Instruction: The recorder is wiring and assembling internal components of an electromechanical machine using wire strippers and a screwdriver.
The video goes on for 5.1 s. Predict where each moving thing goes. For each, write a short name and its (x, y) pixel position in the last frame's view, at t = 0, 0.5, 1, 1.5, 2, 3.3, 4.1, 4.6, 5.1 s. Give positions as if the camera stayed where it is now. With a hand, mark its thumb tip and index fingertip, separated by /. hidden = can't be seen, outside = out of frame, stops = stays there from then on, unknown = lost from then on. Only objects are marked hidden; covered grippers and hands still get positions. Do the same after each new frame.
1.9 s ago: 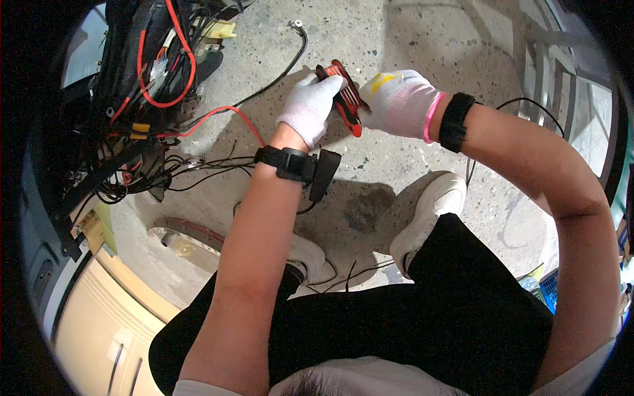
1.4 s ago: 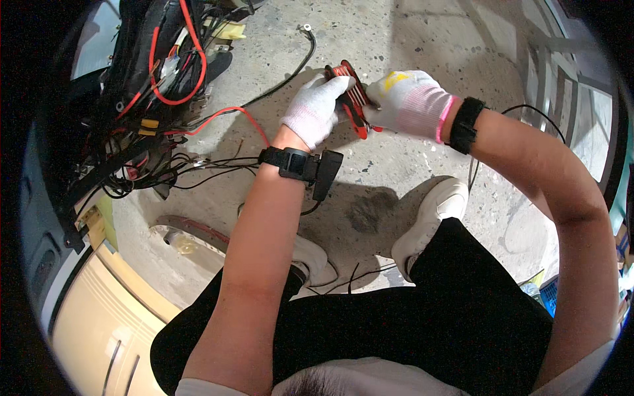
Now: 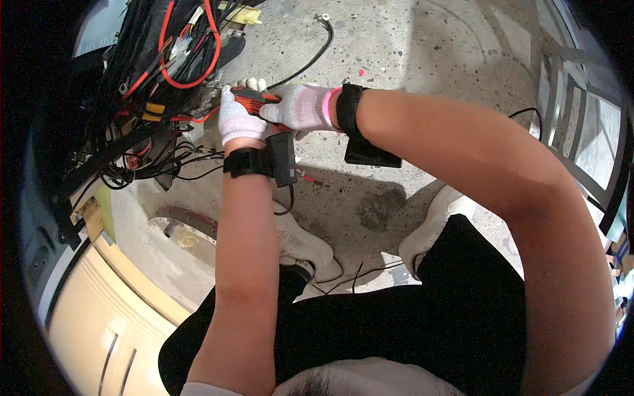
red and black folding hex key set: (258, 103) (258, 108) (253, 108) (252, 109) (261, 110) (268, 87) (261, 101) (257, 99) (263, 107)
left hand: (223, 87)/(239, 84) (223, 89)/(242, 85) (220, 89)/(236, 89) (221, 92)/(235, 93) (237, 90)/(261, 88) (243, 80)/(261, 77) (240, 86)/(268, 79) (229, 94)/(257, 83) (245, 93)/(263, 86)
right hand: (258, 116)/(266, 110) (256, 121)/(260, 115) (252, 121)/(255, 118) (264, 129)/(271, 126) (251, 122)/(265, 119) (267, 106)/(286, 84) (271, 108)/(272, 85) (267, 118)/(276, 102) (264, 124)/(282, 105)

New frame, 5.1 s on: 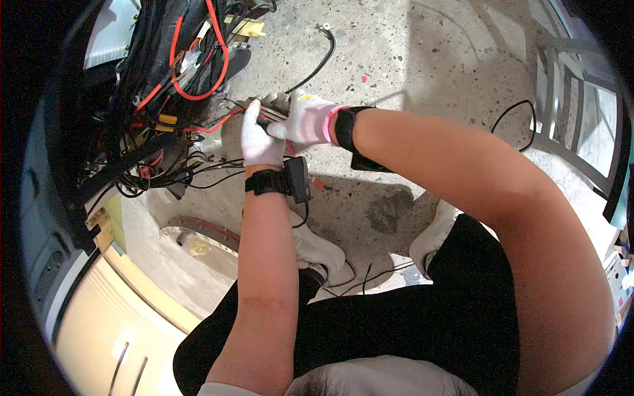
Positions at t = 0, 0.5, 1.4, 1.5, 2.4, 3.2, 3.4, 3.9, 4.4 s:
left hand: (253, 103)/(269, 95) (242, 94)/(266, 93) (253, 101)/(268, 98) (251, 100)/(269, 91) (252, 102)/(271, 104) (257, 97)/(270, 92) (256, 102)/(264, 91) (252, 103)/(265, 103) (264, 105)/(267, 93)
right hand: (273, 133)/(289, 114) (273, 118)/(271, 105) (278, 134)/(280, 119) (268, 137)/(278, 132) (277, 129)/(278, 115) (277, 124)/(275, 96) (260, 124)/(277, 102) (268, 135)/(283, 113) (284, 125)/(296, 96)

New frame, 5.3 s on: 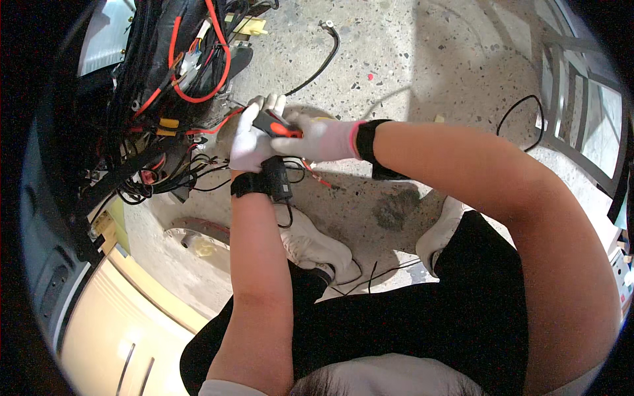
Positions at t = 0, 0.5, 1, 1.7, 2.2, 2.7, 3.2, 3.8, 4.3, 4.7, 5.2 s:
red and black folding hex key set: (274, 125) (271, 111) (270, 119) (276, 115) (268, 118) (272, 117) (274, 111) (275, 122) (272, 118) (272, 118) (275, 125)
left hand: (248, 104)/(264, 99) (246, 99)/(265, 92) (252, 115)/(257, 93) (261, 102)/(277, 90) (250, 101)/(265, 93) (251, 102)/(279, 101) (247, 101)/(273, 93) (249, 108)/(267, 94) (257, 108)/(271, 92) (272, 100)/(283, 97) (262, 109)/(273, 112)
right hand: (278, 144)/(286, 128) (293, 115)/(289, 96) (263, 128)/(271, 124) (275, 127)/(289, 110) (272, 125)/(272, 102) (296, 138)/(285, 115) (292, 130)/(293, 118) (291, 137)/(288, 116) (281, 133)/(289, 123) (288, 127)/(287, 103) (274, 136)/(281, 141)

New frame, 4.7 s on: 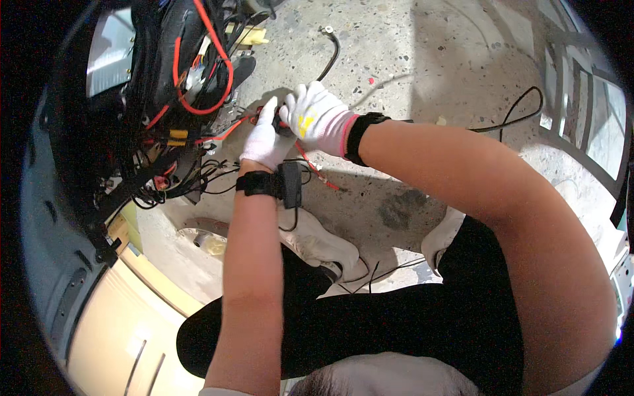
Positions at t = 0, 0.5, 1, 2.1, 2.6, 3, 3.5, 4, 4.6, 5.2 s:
left hand: (278, 105)/(288, 102) (269, 115)/(279, 117) (265, 108)/(281, 103) (270, 111)/(280, 105) (262, 106)/(272, 102) (264, 109)/(274, 106) (261, 103)/(273, 101) (260, 106)/(270, 105) (261, 104)/(273, 98) (263, 106)/(276, 103)
right hand: (293, 132)/(291, 109) (279, 141)/(287, 145) (287, 126)/(301, 111) (285, 148)/(303, 113) (284, 130)/(306, 104) (289, 157)/(294, 115) (288, 144)/(296, 111) (285, 148)/(294, 126) (282, 135)/(291, 110) (280, 141)/(295, 119)

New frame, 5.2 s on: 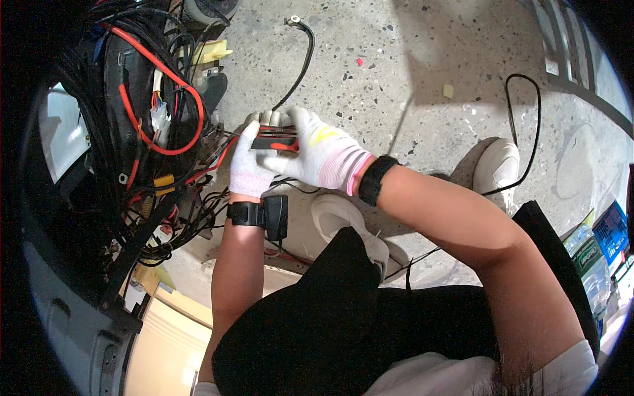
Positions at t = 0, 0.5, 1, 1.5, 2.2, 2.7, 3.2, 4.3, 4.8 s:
left hand: (249, 121)/(263, 114) (241, 129)/(249, 114) (248, 145)/(249, 116) (239, 134)/(260, 122) (249, 132)/(267, 117) (254, 128)/(268, 118) (253, 122)/(264, 115) (242, 121)/(255, 116) (244, 123)/(255, 118)
right hand: (278, 154)/(287, 126) (284, 144)/(292, 114) (292, 146)/(292, 129) (278, 153)/(296, 130) (281, 159)/(298, 133) (282, 165)/(287, 114) (286, 155)/(289, 115) (288, 136)/(303, 128) (284, 143)/(293, 132)

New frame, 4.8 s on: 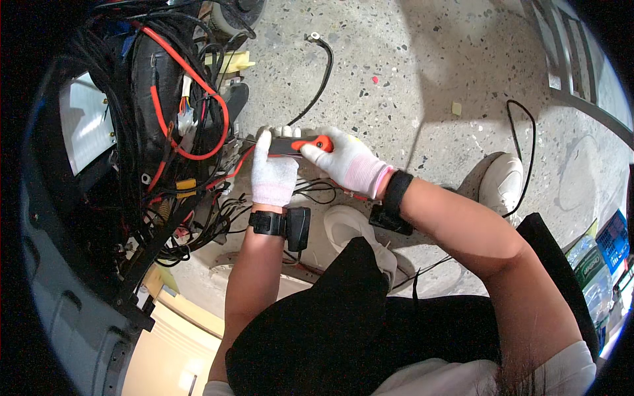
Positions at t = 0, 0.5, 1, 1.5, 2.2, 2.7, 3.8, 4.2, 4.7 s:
red and black folding hex key set: (295, 146) (289, 144) (289, 150) (295, 151) (291, 153) (290, 152) (288, 155) (288, 156) (316, 149)
left hand: (262, 133)/(273, 129) (251, 130)/(270, 122) (259, 132)/(272, 127) (262, 132)/(273, 129) (261, 135)/(272, 131) (261, 131)/(272, 125) (268, 137)/(279, 133) (264, 138)/(268, 123) (249, 141)/(255, 132)
right hand: (302, 154)/(309, 144) (308, 166)/(304, 138) (305, 165)/(311, 145) (306, 162)/(311, 145) (302, 171)/(309, 137) (303, 183)/(299, 137) (297, 177)/(296, 145) (289, 161)/(299, 170) (326, 161)/(331, 156)

